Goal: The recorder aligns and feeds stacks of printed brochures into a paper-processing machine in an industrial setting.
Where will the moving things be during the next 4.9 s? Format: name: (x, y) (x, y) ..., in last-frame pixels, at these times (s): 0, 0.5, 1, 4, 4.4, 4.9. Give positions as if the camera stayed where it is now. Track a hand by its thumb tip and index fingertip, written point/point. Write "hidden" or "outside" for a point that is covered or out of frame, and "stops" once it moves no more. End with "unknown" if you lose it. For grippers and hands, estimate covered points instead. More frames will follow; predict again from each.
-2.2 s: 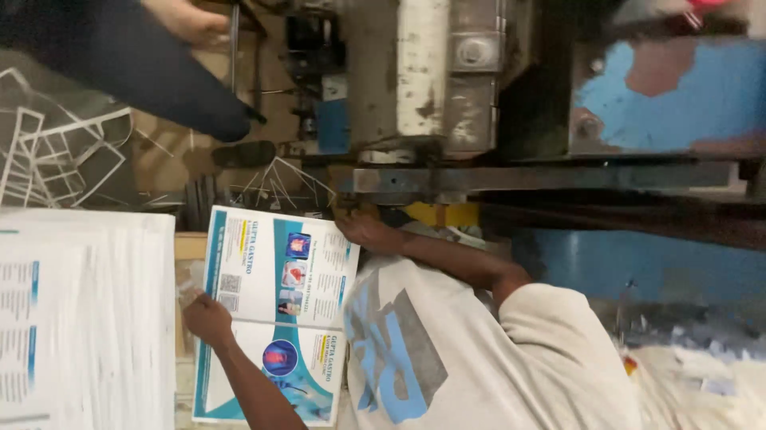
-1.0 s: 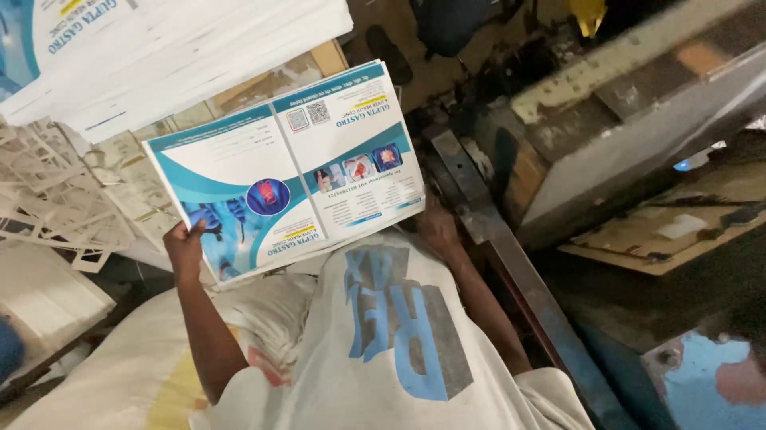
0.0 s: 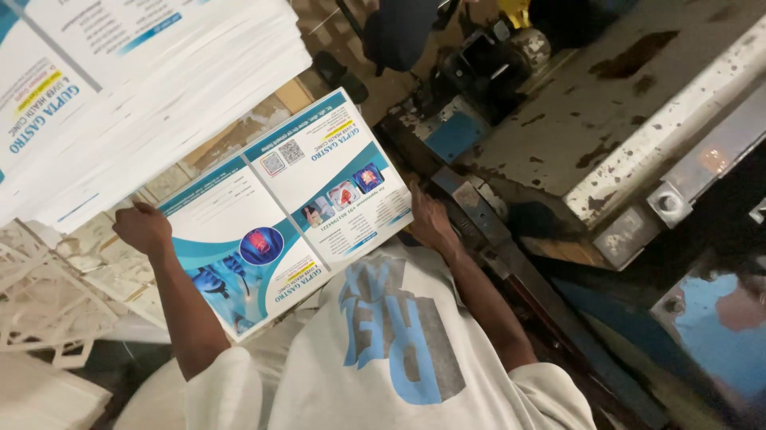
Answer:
teal and white brochure sheet: (285, 215) (283, 211) (284, 208) (303, 205) stops
left hand: (140, 206)/(142, 220) (167, 254)/(159, 278) (190, 251)/(164, 271) (275, 353)/(313, 295) (357, 169)/(372, 161) (376, 173)/(395, 151)
right hand: (406, 215)/(413, 187) (410, 212)/(413, 185) (412, 219)/(418, 180) (422, 227)/(422, 212) (413, 233)/(416, 190) (393, 157)/(388, 134)

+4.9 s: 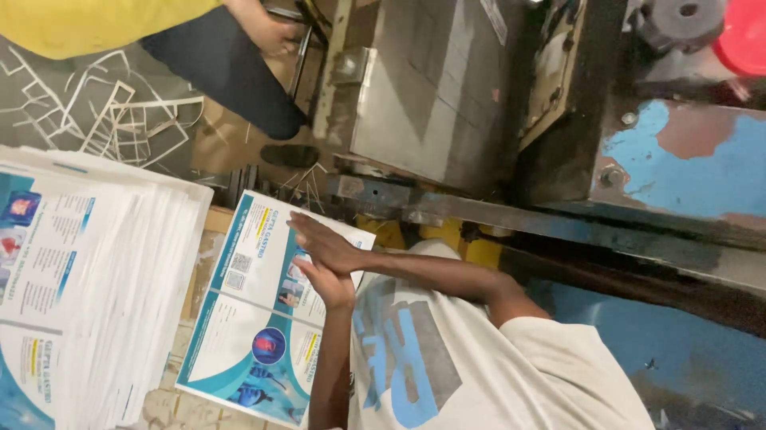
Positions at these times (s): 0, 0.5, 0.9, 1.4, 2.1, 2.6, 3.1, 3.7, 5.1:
teal and white brochure sheet: hidden (300, 103) (300, 103) (300, 103) (300, 103) (384, 87) (268, 315) (271, 300) hidden
teal and white brochure sheet: hidden hidden hidden hidden hidden (452, 2) (452, 2) hidden (314, 246)
left hand: (293, 263)/(308, 228) (244, 348)/(222, 368) (208, 366)/(206, 373) (195, 372)/(185, 386) (400, 190)/(400, 184) (335, 199)/(324, 209) (285, 408)/(278, 413) (282, 372)/(272, 395) (300, 360)/(282, 358)
right hand: (298, 242)/(290, 222) (388, 258)/(369, 228) (395, 244)/(385, 229) (404, 231)/(393, 220) (573, 149)/(559, 122) (382, 184)/(376, 161) (410, 235)/(387, 203) (405, 223)/(402, 215) (412, 210)/(398, 180)

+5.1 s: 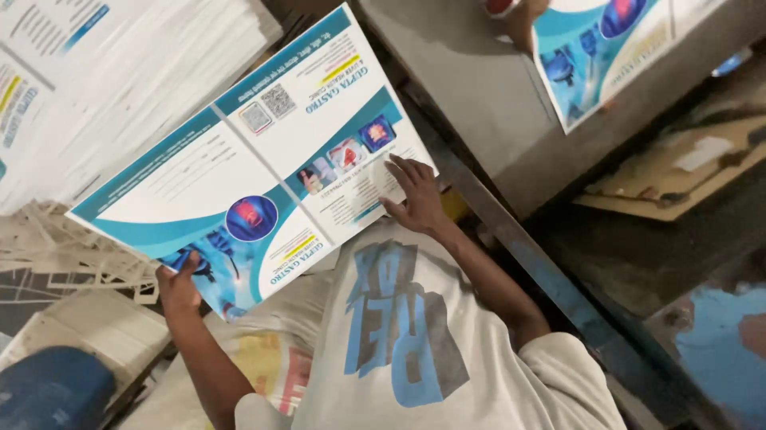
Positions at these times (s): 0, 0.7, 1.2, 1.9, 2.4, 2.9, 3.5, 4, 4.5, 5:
teal and white brochure sheet: (269, 167) (245, 196) (272, 180) (272, 180) (272, 180) hidden hidden hidden hidden hidden
teal and white brochure sheet: (616, 42) hidden hidden (551, 55) (268, 196) (256, 199) (298, 190) (374, 161) hidden hidden
teal and white brochure sheet: hidden hidden hidden (665, 29) (665, 29) hidden hidden (712, 94) (297, 179) (293, 194)
left hand: (197, 252)/(180, 239) (138, 196)/(124, 194) (156, 198)/(157, 198) (453, 111)/(439, 88) (199, 266)/(190, 259) (178, 216)/(126, 216) (155, 207)/(142, 200) (528, 150)/(501, 95) (214, 262)/(203, 257) (211, 236)/(164, 232)
right hand: (382, 198)/(389, 162) (378, 199)/(367, 170) (407, 190)/(409, 169) (486, 114)/(511, 91) (393, 221)/(399, 171) (391, 213)/(385, 177) (437, 184)/(436, 171) (700, 90)/(734, 70) (434, 221)/(435, 186) (424, 197)/(426, 174)

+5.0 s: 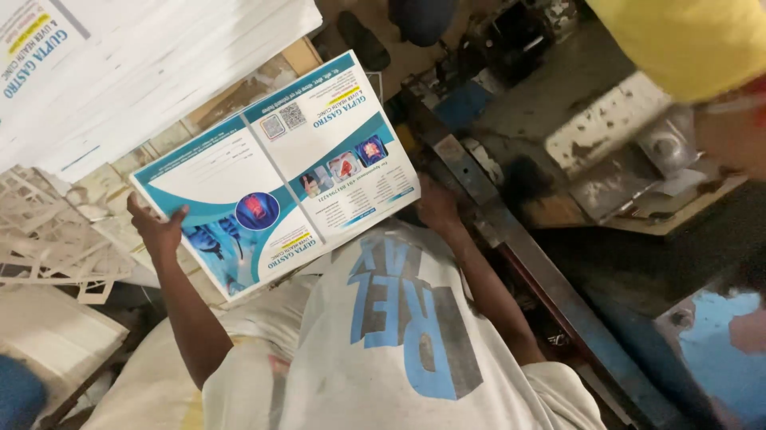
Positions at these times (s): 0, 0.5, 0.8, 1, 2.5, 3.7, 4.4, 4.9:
stack of teal and white brochures: (281, 182) (281, 182) (281, 182) (281, 182) (281, 182) (280, 199) (258, 212) (127, 54)
teal and white brochure sheet: hidden hidden hidden hidden (284, 195) (270, 204) (238, 222) (125, 55)
left hand: (185, 207)/(132, 195) (143, 170)/(134, 161) (210, 162)/(213, 164) (426, 178)/(425, 174) (169, 169)/(145, 164) (195, 289)/(217, 292) outside outside/(19, 184)
right hand: (415, 191)/(419, 169) (416, 194)/(420, 184) (435, 207)/(456, 183) (660, 268)/(660, 250) (417, 208)/(417, 186) (400, 178)/(407, 194) (538, 174)/(545, 166) outside

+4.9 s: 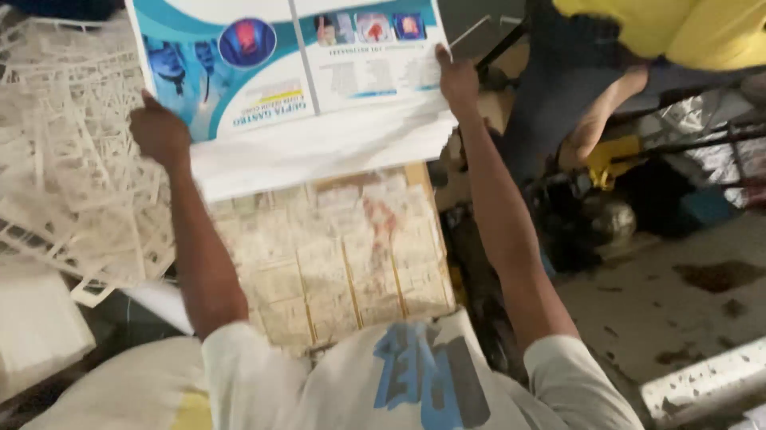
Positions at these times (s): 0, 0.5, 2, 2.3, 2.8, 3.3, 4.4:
stack of teal and white brochures: (293, 42) outside outside outside outside hidden hidden
teal and white brochure sheet: (293, 42) outside outside outside outside hidden hidden
teal and white brochure sheet: hidden hidden hidden hidden hidden (758, 268) (371, 207)
left hand: (132, 69)/(135, 93) (162, 136)/(141, 134) (486, 237)/(486, 221) (490, 235)/(488, 220) (528, 251)/(526, 244) (559, 220)/(544, 195) (236, 216)/(225, 217)
right hand: (444, 20)/(451, 47) (463, 130)/(462, 122) outside (532, 285)/(531, 301) (541, 318)/(539, 305) (628, 252)/(652, 248) (451, 252)/(455, 250)

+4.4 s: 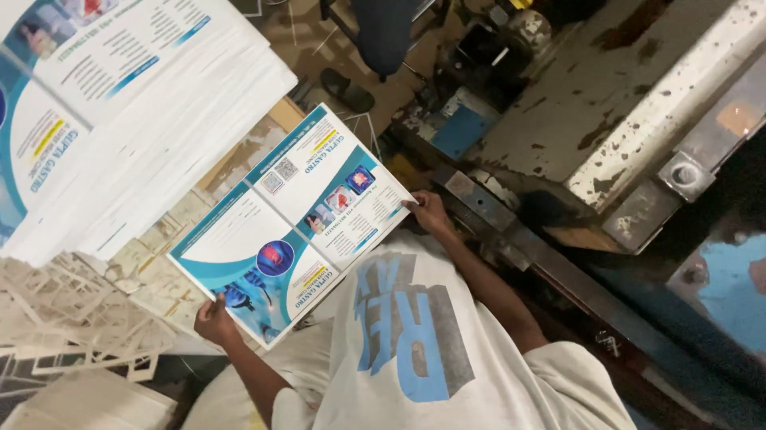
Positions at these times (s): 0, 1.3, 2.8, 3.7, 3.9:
teal and white brochure sheet: (293, 225) (314, 224) hidden hidden hidden
teal and white brochure sheet: hidden (563, 80) (500, 159) stops
teal and white brochure sheet: hidden (627, 49) hidden (388, 160) (335, 215)
left hand: (218, 296)/(211, 303) (372, 165)/(368, 168) (248, 210)/(234, 216) (286, 250)/(282, 248) (250, 303)/(248, 300)
right hand: (403, 202)/(407, 197) (461, 173)/(461, 148) (461, 203)/(460, 176) (454, 199)/(452, 170) (434, 214)/(429, 188)

